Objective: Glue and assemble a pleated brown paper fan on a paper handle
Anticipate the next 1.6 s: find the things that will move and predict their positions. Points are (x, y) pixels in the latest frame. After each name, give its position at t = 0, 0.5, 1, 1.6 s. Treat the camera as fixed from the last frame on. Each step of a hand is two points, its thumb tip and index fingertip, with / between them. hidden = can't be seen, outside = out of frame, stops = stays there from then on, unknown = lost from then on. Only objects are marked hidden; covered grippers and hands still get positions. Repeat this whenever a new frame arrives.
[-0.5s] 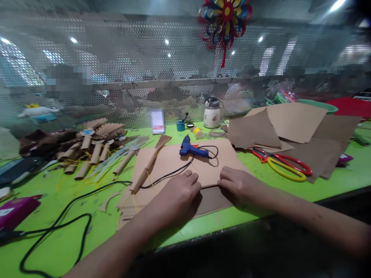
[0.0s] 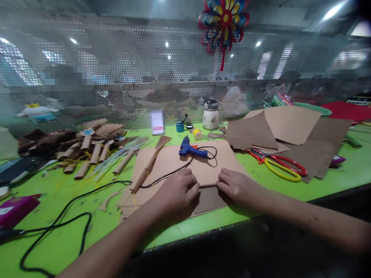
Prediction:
brown paper sheet with pleats: (209, 198) (208, 198) (211, 207) (224, 228)
left hand: (198, 184)/(195, 194) (207, 182)/(198, 195) (210, 192)/(201, 200) (209, 209)/(209, 214)
right hand: (221, 188)/(222, 190) (220, 188)/(216, 187) (227, 192)/(219, 188) (229, 218)/(230, 222)

